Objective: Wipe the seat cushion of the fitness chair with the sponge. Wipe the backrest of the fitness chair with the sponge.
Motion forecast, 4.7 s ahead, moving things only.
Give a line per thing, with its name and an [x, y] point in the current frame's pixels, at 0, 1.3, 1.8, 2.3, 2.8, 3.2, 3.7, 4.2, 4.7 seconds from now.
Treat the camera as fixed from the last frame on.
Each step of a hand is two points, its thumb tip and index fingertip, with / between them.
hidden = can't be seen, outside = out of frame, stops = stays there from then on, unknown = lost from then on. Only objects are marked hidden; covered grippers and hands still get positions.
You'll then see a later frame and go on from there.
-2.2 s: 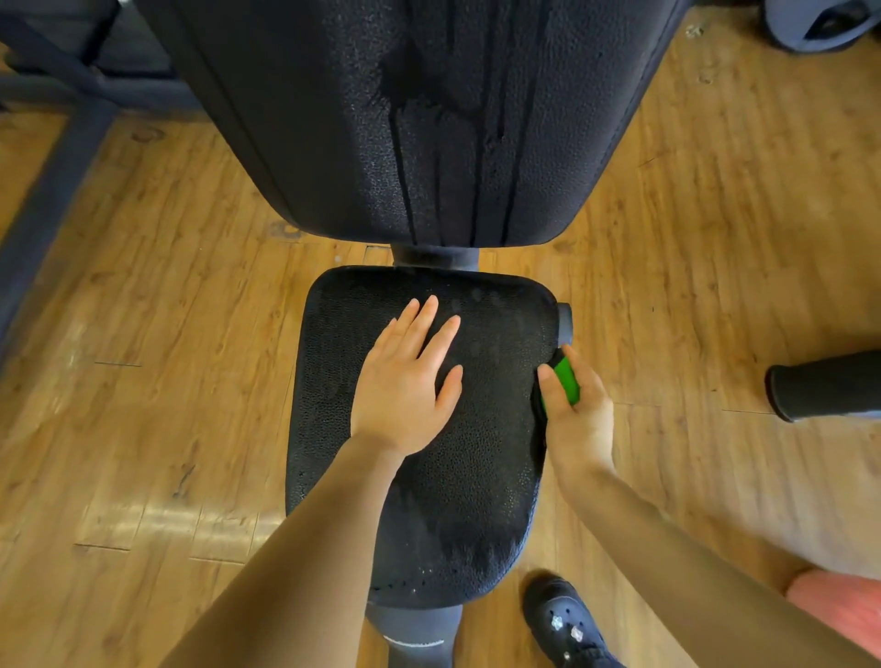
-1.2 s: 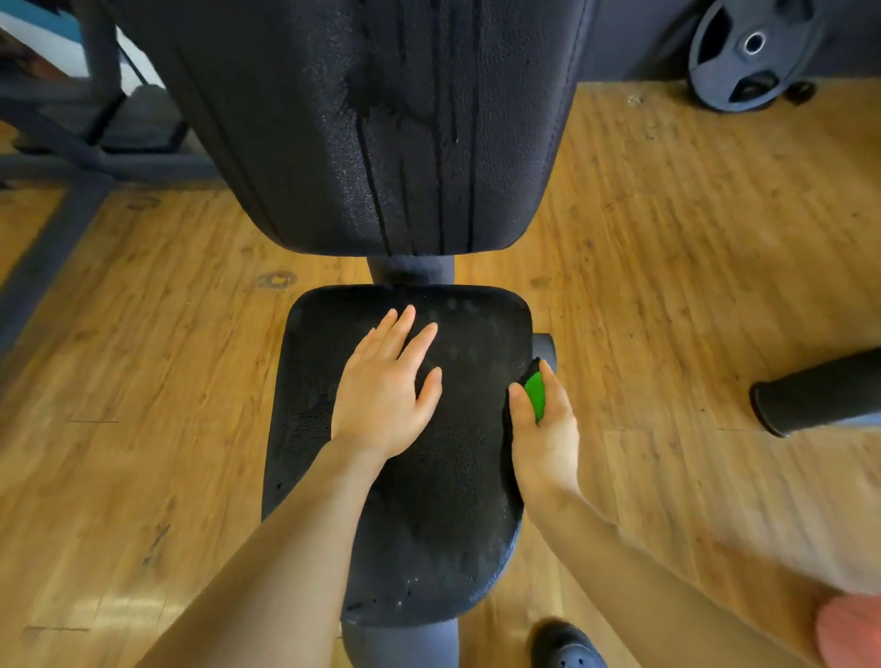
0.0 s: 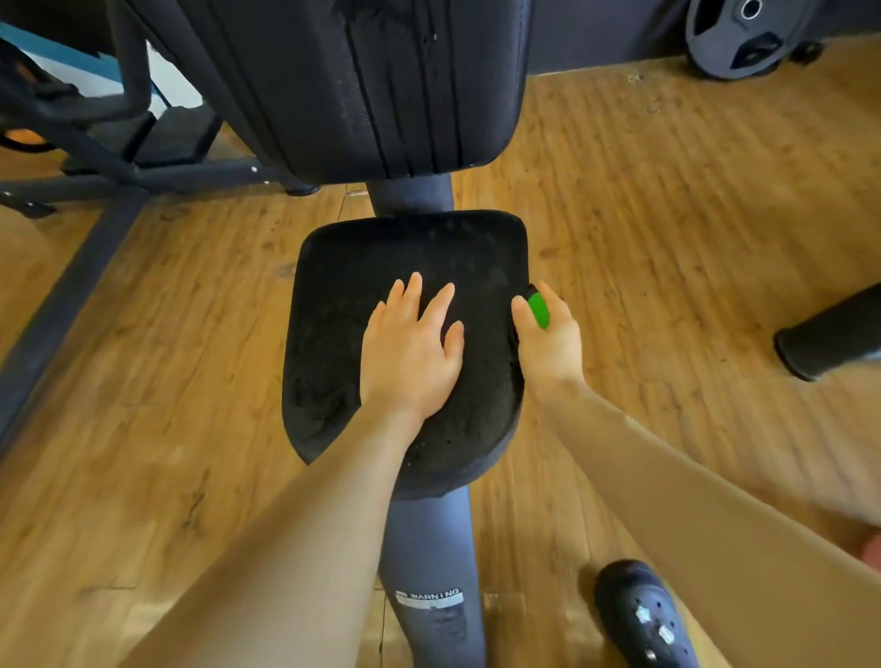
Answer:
green and black sponge: [537, 310] [510, 446] [508, 369] [507, 367] [555, 241] outside hidden hidden outside
left hand: [453, 320]/[442, 280] [451, 321]/[440, 283] [445, 322]/[438, 287] [451, 322]/[445, 280] [384, 176]/[366, 153] outside unknown
right hand: [518, 296]/[536, 283] [493, 423]/[536, 399] [493, 367]/[522, 328] [487, 366]/[513, 325] [530, 240]/[543, 195] outside unknown

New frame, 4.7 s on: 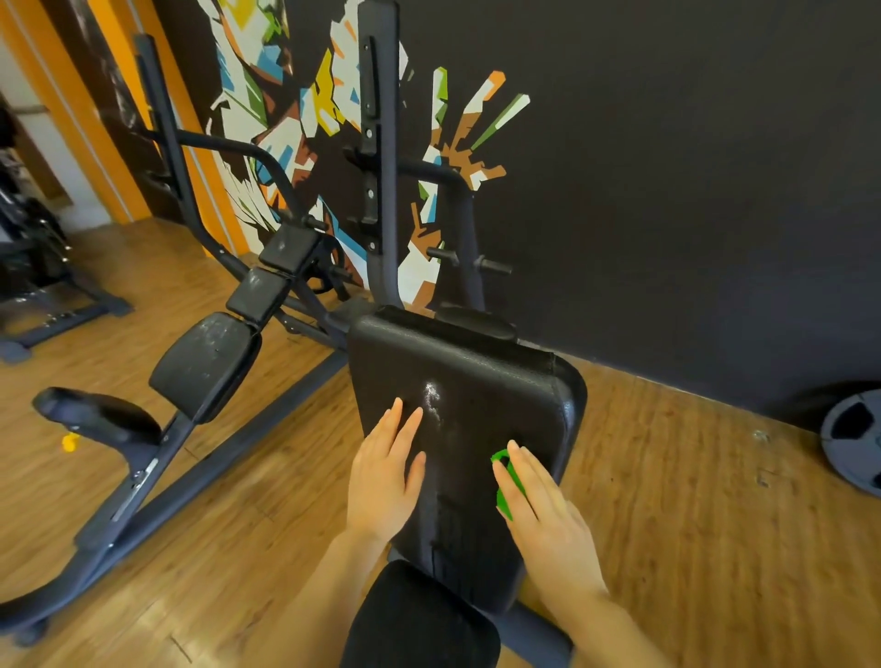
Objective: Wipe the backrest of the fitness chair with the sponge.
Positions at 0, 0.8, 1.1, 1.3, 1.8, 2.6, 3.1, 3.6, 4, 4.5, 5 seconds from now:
green and black sponge: [508, 483] [491, 448] [486, 438] [484, 436] [470, 366] [463, 381] [481, 363] [487, 405] [503, 385] [513, 399] [519, 427]
left hand: [419, 455]/[414, 414] [404, 427]/[398, 385] [414, 418]/[408, 381] [417, 415]/[408, 379] [416, 422]/[407, 385] [417, 419]/[408, 383] stops
right hand: [510, 547]/[499, 473] [499, 481]/[485, 428] [477, 451]/[479, 416] [477, 450]/[480, 416] [464, 379]/[466, 349] [464, 394]/[466, 368] [475, 375]/[479, 345] [489, 415]/[488, 395] [492, 396]/[506, 369] [508, 408]/[509, 381] [511, 434]/[519, 412]

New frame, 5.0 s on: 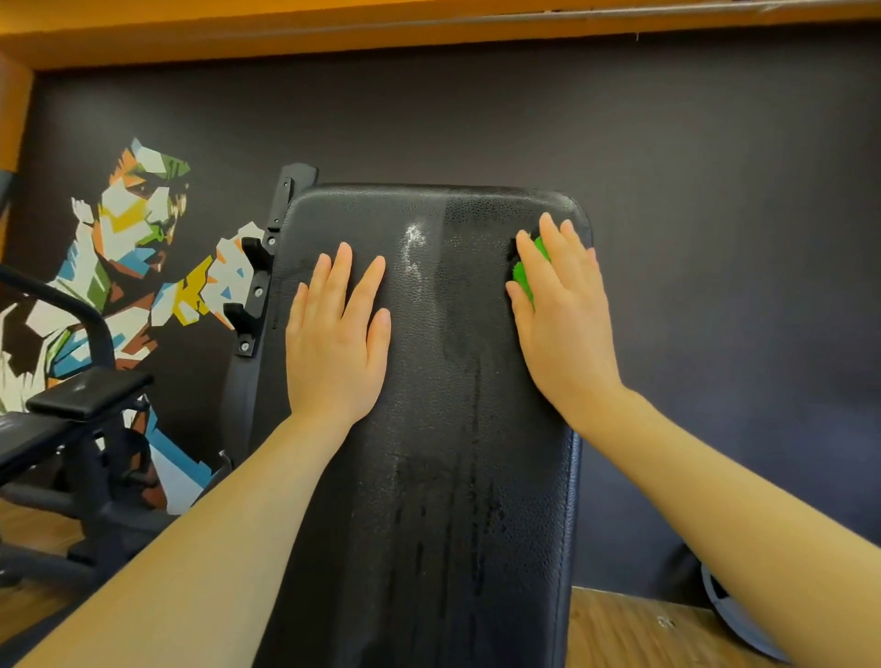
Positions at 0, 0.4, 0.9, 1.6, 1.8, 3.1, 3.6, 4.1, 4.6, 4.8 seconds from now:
green and black sponge: [527, 266] [541, 198] [550, 270] [542, 296] [539, 292] [458, 311] [496, 296] [504, 354] [518, 328] [516, 352]
right hand: [518, 283]/[527, 237] [531, 209]/[534, 164] [537, 278]/[549, 231] [530, 312]/[540, 267] [527, 303]/[535, 258] [454, 333]/[460, 284] [496, 309]/[501, 266] [501, 366]/[505, 320] [511, 344]/[522, 293] [506, 368]/[519, 316]

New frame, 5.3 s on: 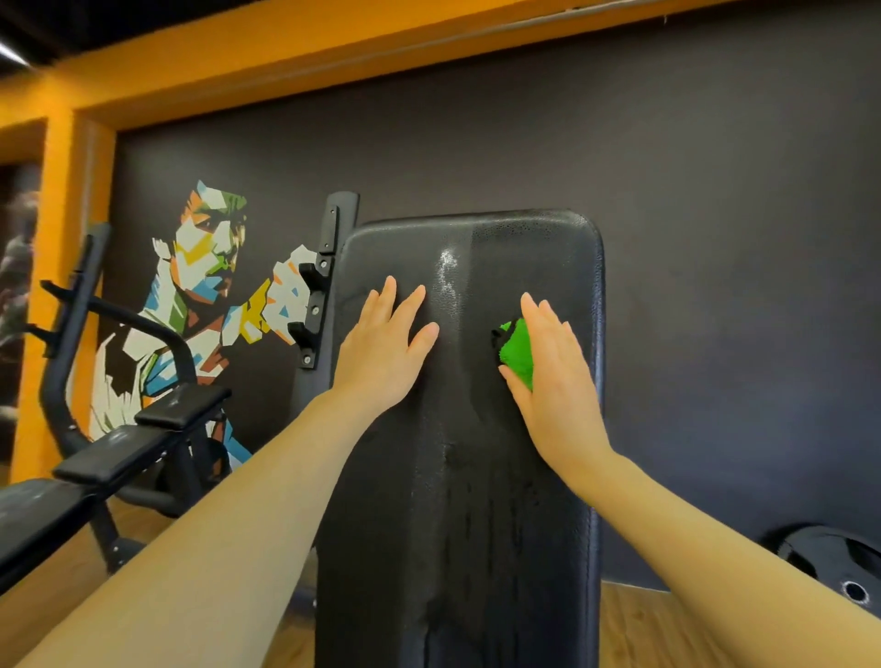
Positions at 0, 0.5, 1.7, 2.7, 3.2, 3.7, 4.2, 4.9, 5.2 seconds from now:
green and black sponge: [515, 351] [475, 356] [449, 317] [466, 232] [454, 279] [453, 297] [424, 237] stops
left hand: [429, 322]/[418, 283] [475, 359]/[461, 333] [464, 323]/[445, 288] [464, 235]/[466, 206] [450, 278]/[449, 245] [451, 304]/[450, 269] [416, 230]/[412, 200] [417, 231]/[416, 200] [441, 242]/[421, 207]
right hand: [502, 368]/[524, 296] [453, 376]/[489, 289] [498, 312]/[508, 265] [509, 269]/[517, 223] [509, 269]/[516, 223] [509, 280]/[504, 235] [478, 282]/[500, 232] stops

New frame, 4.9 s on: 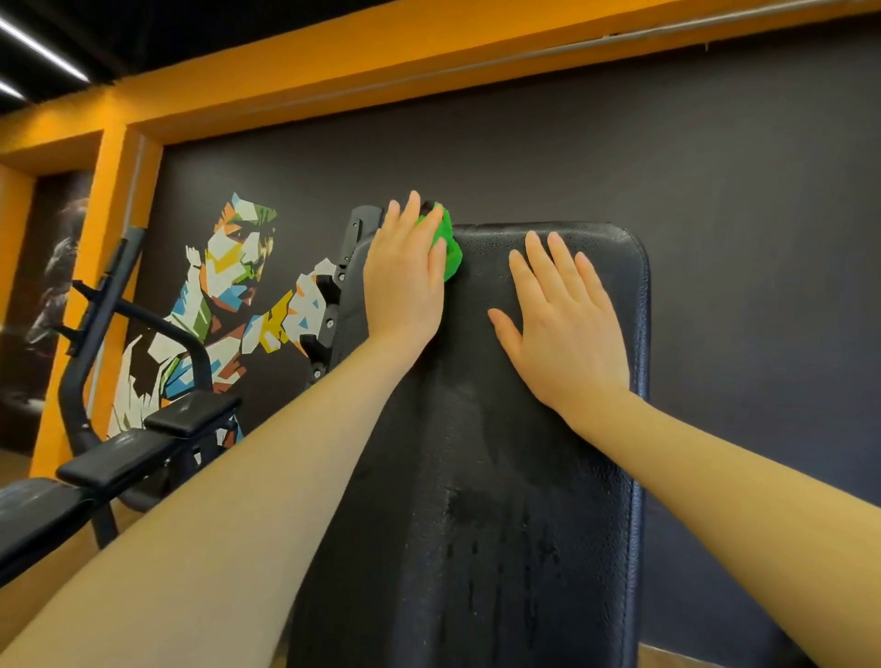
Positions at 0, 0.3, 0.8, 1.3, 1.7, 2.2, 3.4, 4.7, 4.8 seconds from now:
green and black sponge: [440, 242] [447, 245] [434, 291] [435, 253] [420, 293] [402, 257] [385, 260] [359, 359] [374, 362]
left hand: [433, 241]/[434, 207] [459, 254]/[439, 215] [450, 300]/[430, 257] [453, 250]/[439, 217] [429, 301]/[424, 262] [411, 253]/[401, 220] [394, 260]/[376, 213] [372, 369]/[359, 322] [387, 370]/[377, 322]
right hand: [499, 304]/[528, 249] [499, 305]/[528, 248] [500, 304]/[530, 248] [499, 306]/[529, 249] [500, 305]/[531, 249] [501, 305]/[530, 248] [503, 300]/[530, 248] [506, 387]/[516, 331] [505, 388]/[516, 330]

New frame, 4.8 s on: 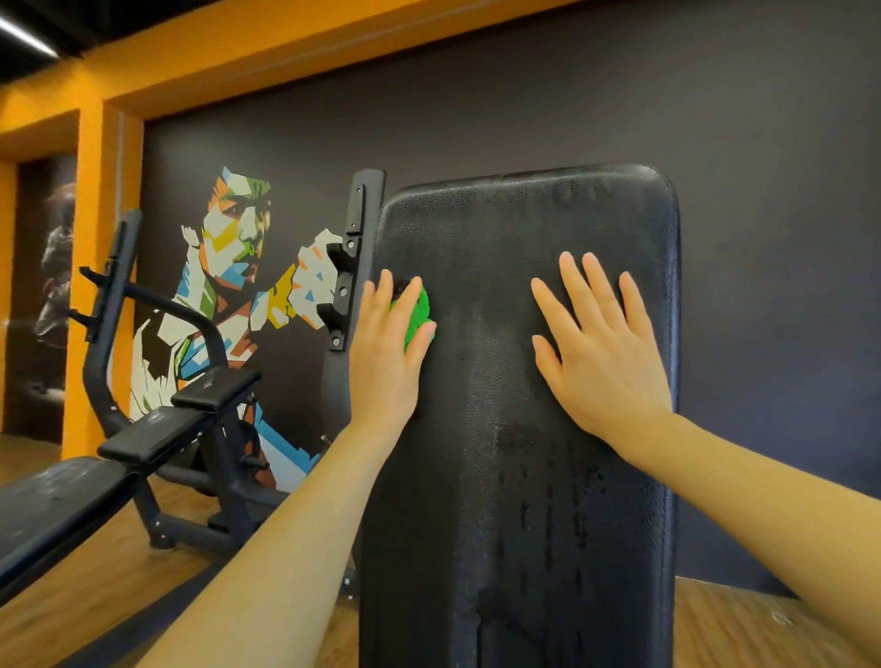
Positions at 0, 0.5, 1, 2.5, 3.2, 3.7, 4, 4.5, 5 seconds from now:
green and black sponge: [413, 315] [408, 333] [399, 368] [460, 285] [451, 366] [482, 300] [478, 360] [493, 327] [498, 338]
left hand: [427, 322]/[413, 277] [421, 341]/[407, 301] [415, 375]/[401, 331] [462, 294]/[457, 260] [458, 370]/[449, 333] [485, 308]/[479, 274] [485, 372]/[474, 335] [499, 332]/[490, 297] [503, 351]/[494, 314]

